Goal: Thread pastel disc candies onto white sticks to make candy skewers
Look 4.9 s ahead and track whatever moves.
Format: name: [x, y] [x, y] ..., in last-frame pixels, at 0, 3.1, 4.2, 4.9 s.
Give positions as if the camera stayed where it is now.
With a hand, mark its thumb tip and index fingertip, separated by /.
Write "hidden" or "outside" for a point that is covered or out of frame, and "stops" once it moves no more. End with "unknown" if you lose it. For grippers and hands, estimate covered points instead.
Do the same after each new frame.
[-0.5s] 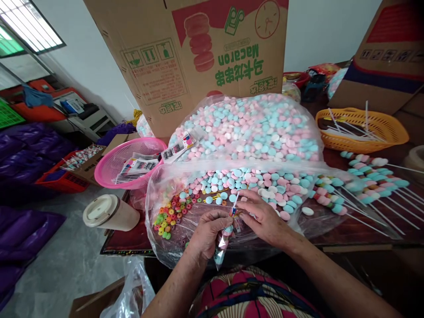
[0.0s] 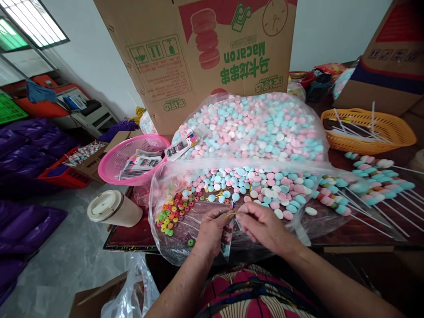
clear printed candy wrapper: hidden hidden [274, 200] [267, 213]
left hand: [234, 212]/[232, 213] [249, 212]/[258, 210] [275, 204]/[276, 203] [261, 212]/[267, 213]
right hand: [239, 212]/[244, 222] [262, 207]/[260, 206] [405, 181]/[409, 184] [360, 223]/[333, 218]

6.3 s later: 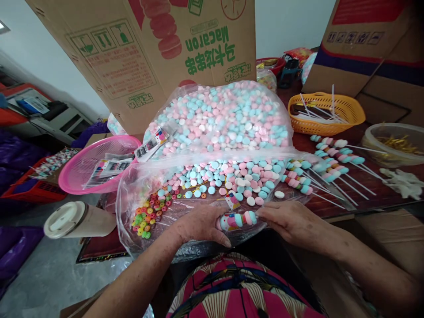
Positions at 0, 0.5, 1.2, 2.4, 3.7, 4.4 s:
pastel candy skewer: [238, 220] [230, 215] [212, 241] hidden [186, 232] [194, 232]
clear printed candy wrapper: [227, 223] [226, 216] [214, 237] hidden [185, 235] [193, 235]
gold twist tie: hidden hidden hidden hidden [218, 201] [208, 204]
left hand: [236, 247]/[240, 216] [236, 228]/[231, 211] [220, 226]/[221, 236] [201, 243]/[204, 239] [193, 218]/[197, 226] [198, 207]/[201, 210]
right hand: [266, 218]/[260, 224] [261, 210]/[256, 215] [233, 213]/[240, 222] [207, 240]/[211, 252] [222, 196]/[225, 196] [211, 218]/[214, 225]

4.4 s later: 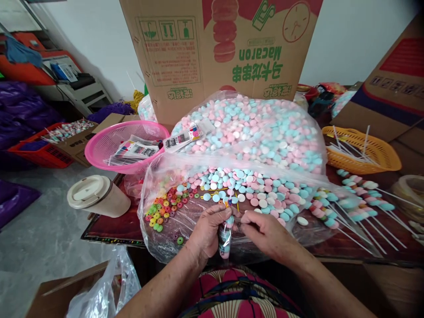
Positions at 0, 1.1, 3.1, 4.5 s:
pastel candy skewer: [226, 235] [237, 238] hidden hidden
clear printed candy wrapper: [225, 238] [236, 242] hidden hidden
clear printed candy wrapper: hidden hidden [244, 208] [262, 223]
gold twist tie: [238, 209] [236, 218] hidden hidden
left hand: [236, 211]/[234, 214] [242, 219]/[240, 233] [244, 214]/[237, 214] [258, 219]/[260, 217]
right hand: [241, 225]/[243, 233] [248, 221]/[243, 199] outside [264, 215]/[265, 224]

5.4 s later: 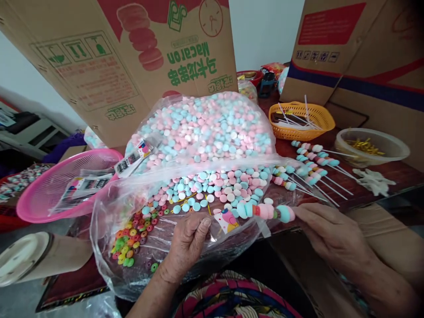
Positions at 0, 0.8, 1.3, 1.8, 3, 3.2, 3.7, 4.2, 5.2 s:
pastel candy skewer: [268, 212] [265, 210] [259, 219] [256, 225] [252, 233] [250, 225] [241, 202] [242, 202] [257, 214]
clear printed candy wrapper: [220, 225] [218, 231] [213, 229] [211, 226] [213, 230] [215, 232] [225, 236] [215, 226] [213, 235]
left hand: [206, 222]/[213, 226] [205, 224]/[208, 237] [202, 223]/[205, 235] [200, 222]/[203, 234] [207, 222]/[207, 238] [215, 230]/[219, 239] [218, 225]/[221, 235] [209, 231]/[213, 242] [206, 237]/[213, 249]
right hand: [304, 222]/[290, 214] [294, 225]/[280, 218] [292, 231]/[275, 222] [291, 234]/[274, 227] [285, 237]/[271, 236] [279, 231]/[265, 227] [242, 233]/[241, 230] [265, 220]/[258, 215] [290, 223]/[275, 218]

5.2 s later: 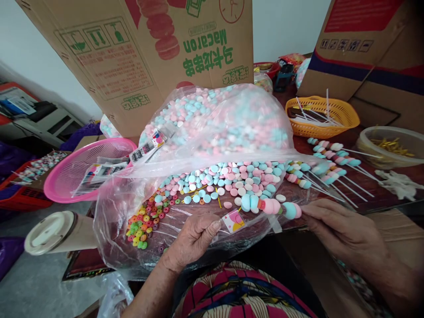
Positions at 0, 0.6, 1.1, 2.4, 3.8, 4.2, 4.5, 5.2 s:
pastel candy skewer: [272, 207] [262, 221] [252, 234] [249, 234] [236, 237] [237, 230] [235, 235] [234, 234]
clear printed candy wrapper: [227, 224] [229, 221] [232, 238] [234, 235] [228, 239] [230, 231] [232, 235] [233, 234]
left hand: [221, 225]/[226, 237] [225, 221]/[230, 230] [248, 256]/[241, 246] [242, 258]/[237, 243] [229, 262]/[235, 253] [241, 242]/[235, 234] [250, 261]/[244, 243] [242, 260]/[239, 238]
right hand: [307, 217]/[292, 211] [299, 229]/[285, 227] [284, 232]/[279, 242] [279, 233]/[269, 238] [278, 224]/[274, 233] [278, 224]/[275, 231] [271, 229]/[271, 239] [260, 226]/[260, 235]

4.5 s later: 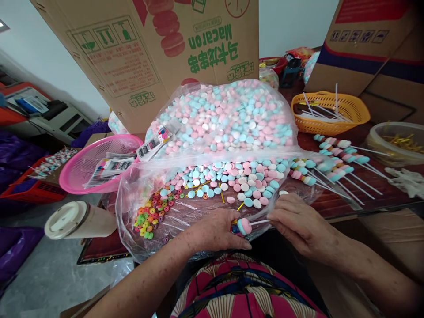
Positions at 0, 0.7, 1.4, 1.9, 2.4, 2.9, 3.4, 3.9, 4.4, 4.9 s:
pastel candy skewer: [237, 226] [236, 226] [232, 236] [228, 244] [217, 250] [211, 232] [200, 242] [204, 242] [202, 239] [214, 237]
clear printed candy wrapper: [234, 226] [235, 226] [232, 236] [226, 246] [214, 253] [208, 232] [200, 246] [203, 247] [202, 243] [212, 245]
gold twist tie: [240, 207] [240, 207] [240, 207] [240, 207] [240, 207] [240, 207] [233, 207] [227, 207] [222, 207] [213, 217]
left hand: [251, 250]/[246, 234] [243, 250]/[241, 230] [245, 227]/[243, 237] [250, 229]/[246, 241] [243, 228]/[242, 237] [224, 234]/[227, 235] [206, 222]/[206, 225] [208, 222]/[208, 227] [207, 220]/[207, 222] [218, 222]/[218, 234]
right hand: [273, 221]/[272, 230] [262, 217]/[261, 226] [252, 215]/[251, 222] [247, 217]/[244, 222] [241, 230]/[231, 224] [241, 225]/[245, 238] [242, 205]/[241, 210] [235, 204]/[234, 208] [226, 212]/[228, 220] [219, 221]/[221, 228]

